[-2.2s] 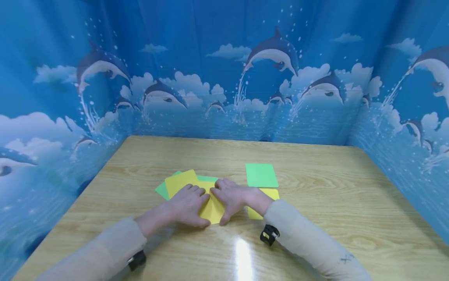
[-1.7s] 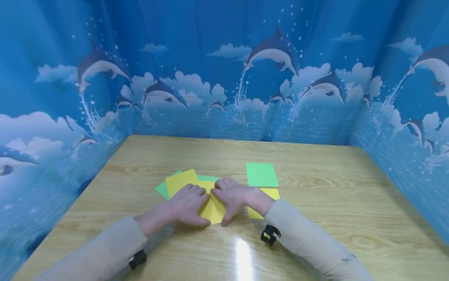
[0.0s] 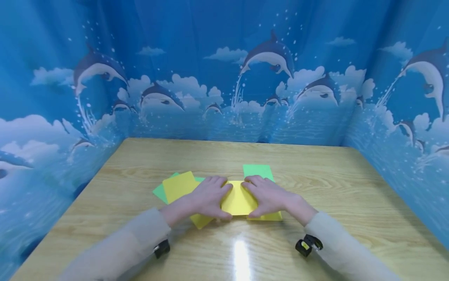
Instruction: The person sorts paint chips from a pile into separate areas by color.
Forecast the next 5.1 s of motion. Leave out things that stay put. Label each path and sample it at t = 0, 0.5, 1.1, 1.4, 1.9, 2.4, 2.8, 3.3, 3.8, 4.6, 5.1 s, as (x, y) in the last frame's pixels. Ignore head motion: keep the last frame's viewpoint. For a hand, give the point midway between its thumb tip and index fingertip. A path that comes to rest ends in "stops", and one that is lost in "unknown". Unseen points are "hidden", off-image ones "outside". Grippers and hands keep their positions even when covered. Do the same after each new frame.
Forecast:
yellow paint chip: (239, 197) (253, 202) (261, 206) (259, 205) stops
yellow paint chip: (201, 191) (201, 191) (201, 191) (201, 191) (201, 191) (201, 191) (201, 191) (201, 191) (201, 191) (194, 199) (196, 199)
left hand: (231, 202) (245, 206) (254, 211) (255, 210) (255, 212) (255, 211) (254, 210) (230, 192) (201, 191) (190, 198) (191, 199)
right hand: (244, 200) (262, 204) (270, 207) (269, 208) (268, 208) (267, 209) (266, 209) (254, 189) (229, 180) (202, 198) (203, 198)

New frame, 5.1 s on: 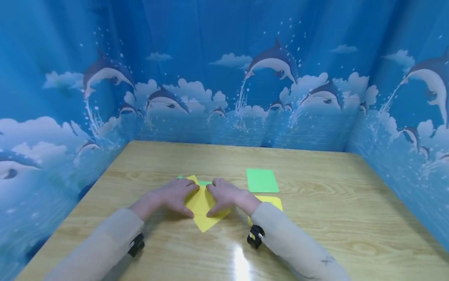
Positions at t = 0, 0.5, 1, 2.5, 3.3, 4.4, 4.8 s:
yellow paint chip: (201, 201) (201, 200) (201, 200) (216, 194) (238, 195) (262, 208) (263, 209)
left hand: (195, 201) (194, 201) (194, 200) (208, 198) (229, 199) (253, 213) (255, 214)
right hand: (206, 201) (206, 201) (206, 200) (223, 196) (245, 198) (269, 213) (270, 214)

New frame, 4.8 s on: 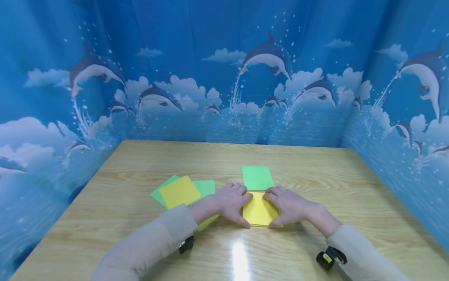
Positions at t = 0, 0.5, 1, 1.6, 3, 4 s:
left hand: (251, 212) (251, 213) (244, 206) (208, 193) (177, 196) (181, 198)
right hand: (266, 212) (266, 213) (259, 200) (241, 188) (188, 190) (188, 195)

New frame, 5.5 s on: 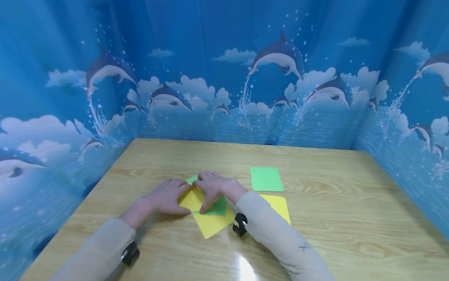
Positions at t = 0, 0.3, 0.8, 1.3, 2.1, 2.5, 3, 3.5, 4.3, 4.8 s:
yellow paint chip: (192, 198) (192, 198) (196, 195) (208, 194) (234, 197) (245, 200) (258, 208) (266, 211) stops
left hand: (190, 198) (190, 198) (192, 196) (203, 196) (228, 201) (239, 205) (252, 211) (259, 215) (258, 215) (252, 207)
right hand: (195, 199) (196, 198) (201, 194) (213, 195) (240, 201) (252, 206) (264, 213) (271, 216) (271, 215) (267, 207)

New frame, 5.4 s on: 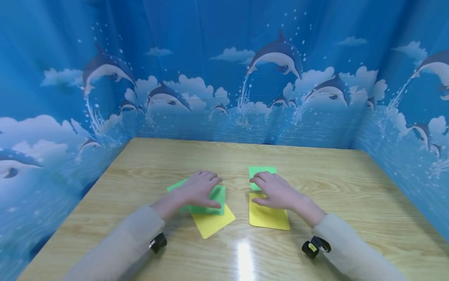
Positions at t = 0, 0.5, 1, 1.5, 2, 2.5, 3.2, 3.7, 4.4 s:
left hand: (221, 193) (204, 194) (202, 197) stops
right hand: (251, 191) (233, 187) (217, 197) (213, 200) (211, 200) stops

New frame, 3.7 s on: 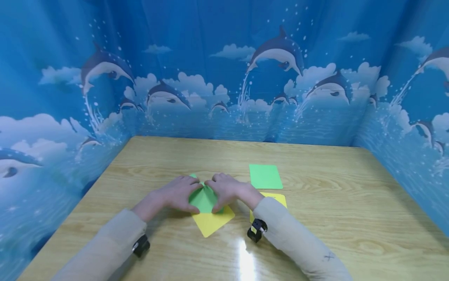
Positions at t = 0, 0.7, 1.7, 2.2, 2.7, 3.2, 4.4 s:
green paint chip: (205, 199) (206, 199) (204, 200) (205, 198) (211, 194) (225, 190) (255, 176)
right hand: (208, 198) (210, 199) (208, 201) (210, 200) (217, 195) (230, 192) (261, 178)

